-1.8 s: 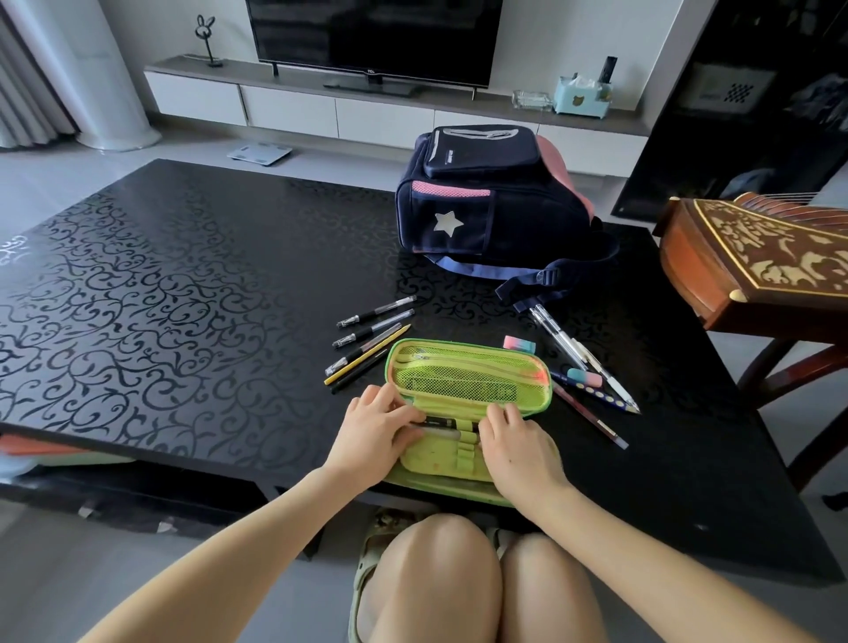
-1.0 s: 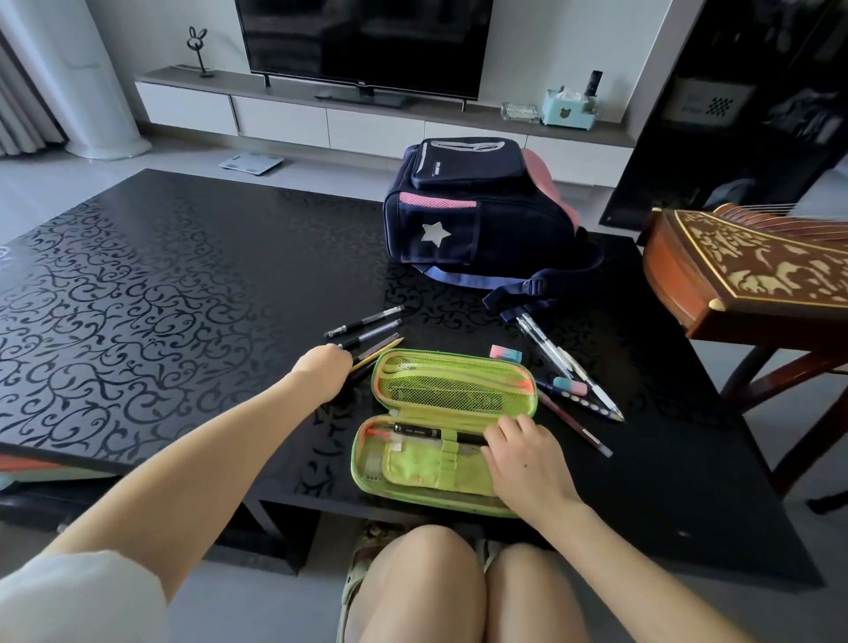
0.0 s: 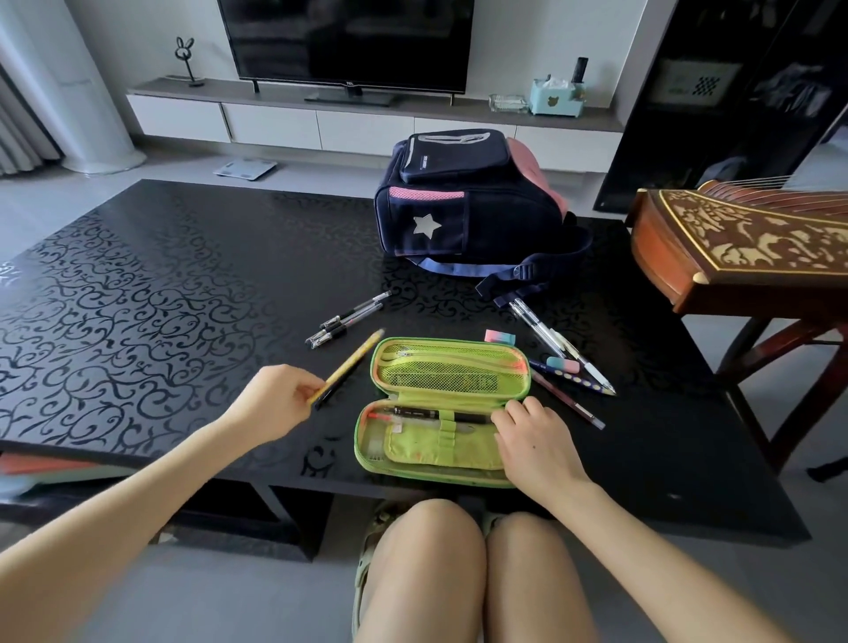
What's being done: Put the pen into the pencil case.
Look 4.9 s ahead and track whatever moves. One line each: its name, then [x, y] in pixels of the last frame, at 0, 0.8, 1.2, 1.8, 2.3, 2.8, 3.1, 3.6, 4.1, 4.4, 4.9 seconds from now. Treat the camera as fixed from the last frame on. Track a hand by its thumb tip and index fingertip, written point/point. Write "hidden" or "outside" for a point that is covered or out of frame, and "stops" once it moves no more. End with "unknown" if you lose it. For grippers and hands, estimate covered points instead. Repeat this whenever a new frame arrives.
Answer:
yellow pencil: [347, 366] [401, 423] [419, 419] [403, 428] [459, 437] [445, 433] stops
black pen: [337, 384] [337, 384] [337, 384] [337, 384] [337, 384] [337, 384] [337, 384] [341, 370] [387, 426] [406, 435] [421, 440]
left hand: [301, 397]/[327, 390] [340, 429]/[375, 418] [337, 416]/[376, 419] [332, 408]/[373, 406] [423, 424]/[430, 414] [368, 418]/[378, 412] [364, 416]/[381, 405] [334, 387]/[319, 377] [343, 439]/[364, 429] [338, 462]/[374, 447] [359, 454]/[386, 450]
right hand: [514, 456]/[505, 440] [514, 464]/[503, 455] [515, 465]/[496, 452] [517, 465]/[497, 453] [487, 458]/[493, 452] [458, 419]/[466, 415] [481, 416]/[467, 415] [460, 413]/[469, 407] [504, 471]/[507, 464] stops

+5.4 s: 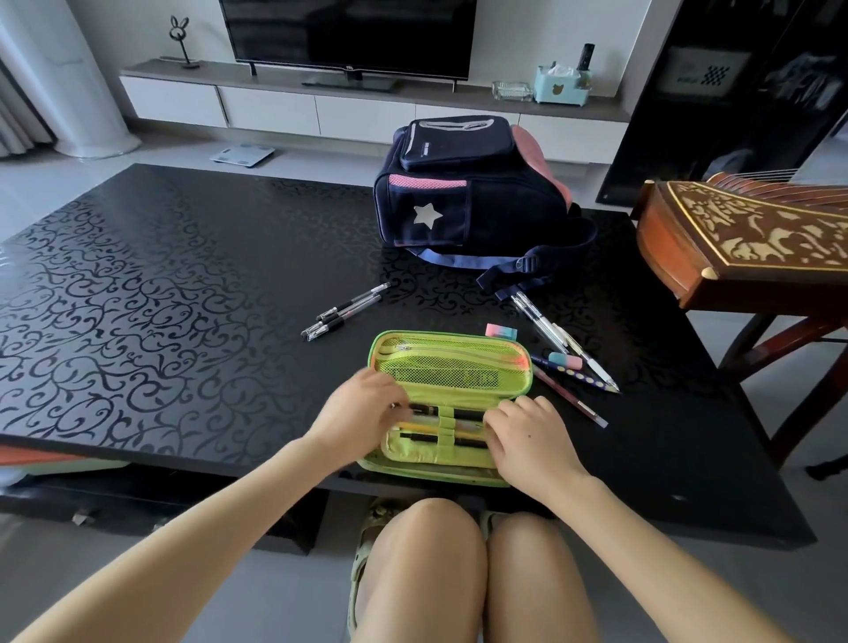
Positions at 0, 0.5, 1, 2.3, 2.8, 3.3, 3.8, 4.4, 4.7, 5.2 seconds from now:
clear gel pen with black grip: [344, 318] [357, 308] [357, 318] [444, 461] hidden hidden hidden hidden hidden hidden
red pen and white pen bunch: [578, 378] [578, 378] [578, 378] [578, 378] [571, 371] [587, 339] [552, 338] [436, 458] [418, 460] [445, 465]
left hand: [406, 410]/[401, 409] [343, 330]/[331, 321] [339, 319]/[331, 315] [424, 458]/[414, 464] [432, 448]/[431, 420] [436, 447]/[434, 420] [420, 433]/[428, 413] [400, 436]/[411, 415] [381, 435]/[404, 421] [324, 320]/[317, 301]
right hand: [489, 440]/[496, 441] [469, 421]/[475, 417] [480, 424]/[485, 421] [507, 468]/[491, 450] [565, 402]/[576, 397] [597, 372]/[613, 352] [565, 348]/[572, 359] [456, 437]/[453, 433] [441, 469]/[449, 465] [424, 374]/[417, 373]

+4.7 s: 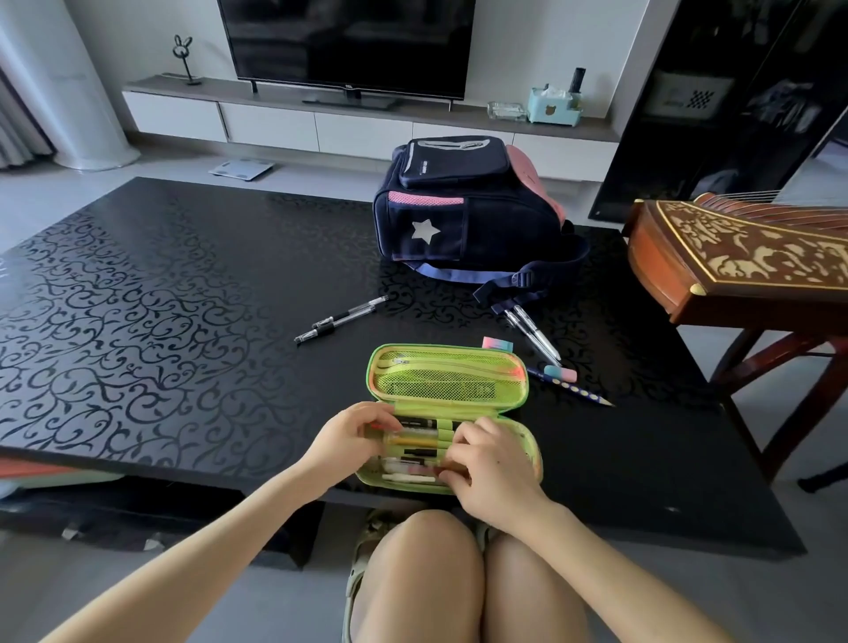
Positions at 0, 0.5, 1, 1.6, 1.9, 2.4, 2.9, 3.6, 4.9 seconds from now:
pair of clear gel pens with black grips: [341, 320] [347, 312] [367, 312] [454, 445] [441, 430] [448, 439] stops
red pen and white pen bunch: [417, 472] [443, 476] stops
pair of clear white pens: [533, 334] [533, 334] [533, 334] [533, 334] [533, 334] [533, 334] [534, 329] [445, 426] [451, 457]
blue dotted pencil: [570, 387] [570, 387] [570, 387] [570, 387] [570, 387] [570, 387] [570, 387] [570, 387] [553, 383]
left hand: [381, 447]/[404, 433] [325, 332]/[317, 313] [335, 333]/[340, 332] [434, 450]/[439, 444] [426, 422]/[425, 413] [433, 430]/[447, 424] [419, 396]/[424, 398] [399, 405]/[415, 396] [404, 420]/[420, 403]
right hand: [441, 481]/[449, 477] [424, 387]/[417, 385] [491, 380]/[483, 379] [482, 451]/[482, 453] [499, 430]/[489, 427] [560, 365]/[552, 372] [537, 349]/[554, 350] [454, 428]/[455, 426] [575, 390]/[586, 390]

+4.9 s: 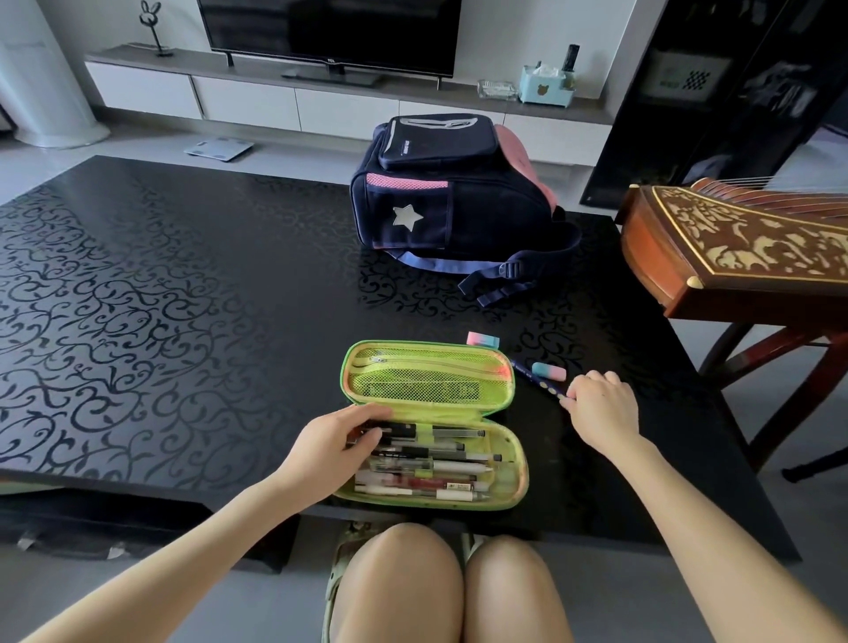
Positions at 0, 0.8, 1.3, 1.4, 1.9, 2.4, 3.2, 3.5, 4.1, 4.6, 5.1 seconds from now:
blue dotted pencil: [541, 382] [422, 438] [422, 438] [422, 438] [422, 438] [396, 436] [390, 436] [400, 435] [418, 435] stops
pink and blue eraser: [549, 371] [544, 370] [472, 331] [475, 331] [521, 430] [538, 427] [533, 429] [525, 431] [499, 431] [505, 453] [499, 447]
pink and blue eraser: [482, 341] [482, 341] [500, 390] [504, 401] [528, 469] [536, 465] [533, 468] [524, 469] [499, 471] stops
left hand: [378, 426]/[396, 408] [377, 392]/[398, 381] [384, 362]/[395, 345] [380, 360]/[389, 341] [384, 363]/[392, 349] [503, 465]/[508, 465] [503, 458]/[493, 460] [503, 449]/[493, 449] [457, 420]/[462, 410] [372, 376]/[374, 349] [373, 361]/[374, 335]
right hand: [564, 389]/[575, 389] [542, 370]/[551, 354] [470, 336]/[475, 331] [475, 332]/[479, 327] [514, 438]/[523, 437] [528, 430]/[537, 436] [525, 428]/[535, 433] [517, 431]/[528, 436] [495, 430]/[505, 429] [485, 450]/[516, 449] [495, 448]/[507, 473]

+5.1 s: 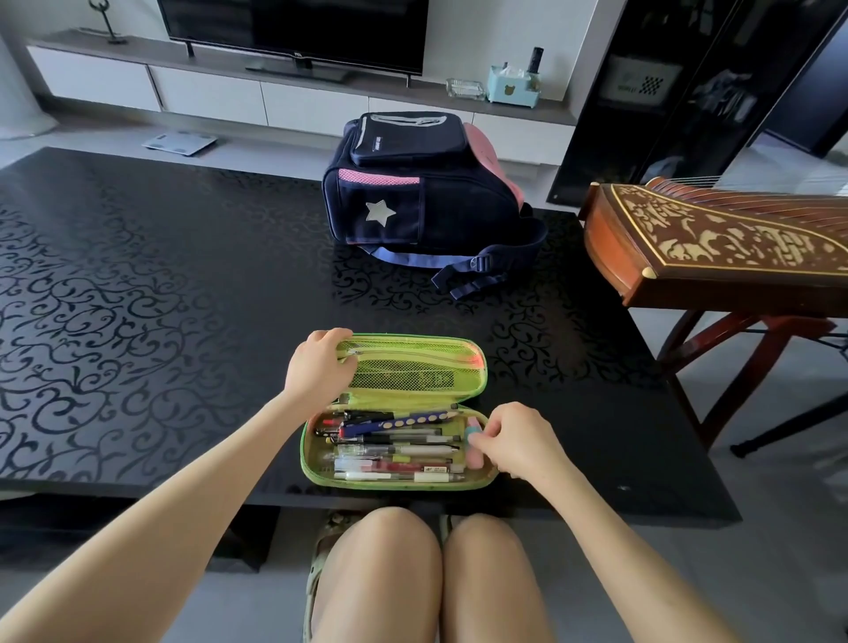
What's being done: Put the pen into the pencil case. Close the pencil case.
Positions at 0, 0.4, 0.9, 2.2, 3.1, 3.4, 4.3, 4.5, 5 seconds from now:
green pencil case: [400, 410] [400, 410] [403, 405] [399, 441] [403, 421] [400, 393] [398, 394] [398, 397] [409, 392]
left hand: [350, 353]/[350, 327] [354, 346]/[349, 321] [355, 320]/[349, 308] [293, 408]/[328, 385] [343, 374]/[345, 393] [328, 351]/[331, 366] [379, 435]/[388, 457] [352, 421]/[349, 432] [366, 437]/[390, 346]
right hand: [470, 431]/[481, 454] [482, 430]/[488, 445] [494, 402]/[500, 421] [389, 494]/[394, 414] [405, 469]/[396, 394] [399, 429]/[392, 366] [395, 428]/[387, 361] [407, 414]/[412, 370] [383, 438]/[403, 460]

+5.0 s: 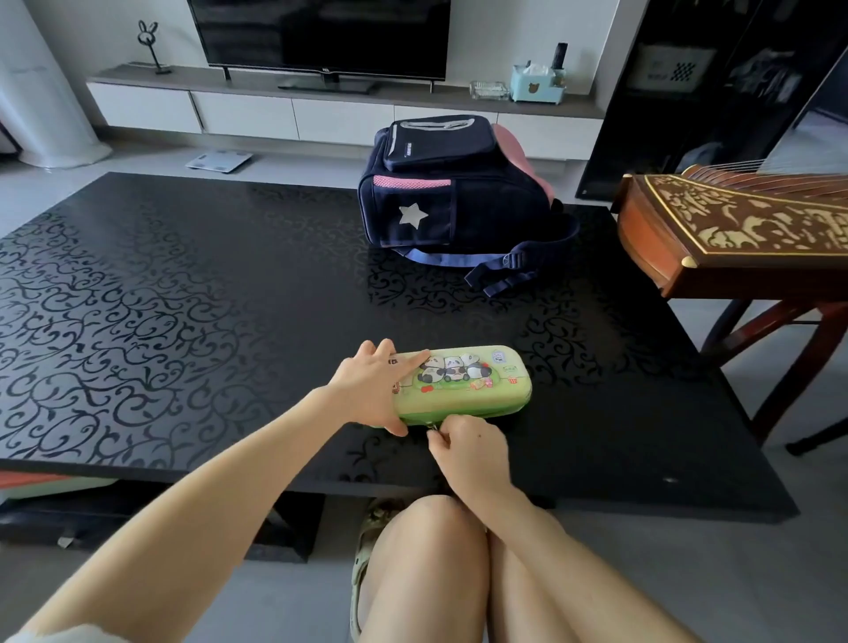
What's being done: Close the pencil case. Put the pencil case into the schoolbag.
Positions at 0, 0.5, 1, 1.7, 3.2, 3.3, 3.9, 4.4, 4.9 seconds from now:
green pencil case: [450, 384] [466, 389] [467, 383] [623, 359] [702, 363] stops
navy and pink schoolbag: [456, 187] [456, 187] [456, 187] [456, 187] [374, 294] [374, 296] [401, 310] [442, 352] [439, 345]
left hand: [409, 430]/[429, 343] [409, 425]/[438, 348] [410, 424]/[443, 346] [474, 273]/[473, 243] [308, 275]/[300, 282] [332, 279]/[285, 268] [359, 329]/[314, 269] [384, 293]/[367, 245] [398, 286]/[392, 271]
right hand: [426, 430]/[446, 450] [541, 395]/[546, 372] [469, 438]/[460, 355] [579, 315]/[598, 283] [385, 323]/[372, 322] [440, 283]/[437, 267] [474, 310]/[513, 294] [534, 265]/[522, 223] [519, 250]/[508, 240]

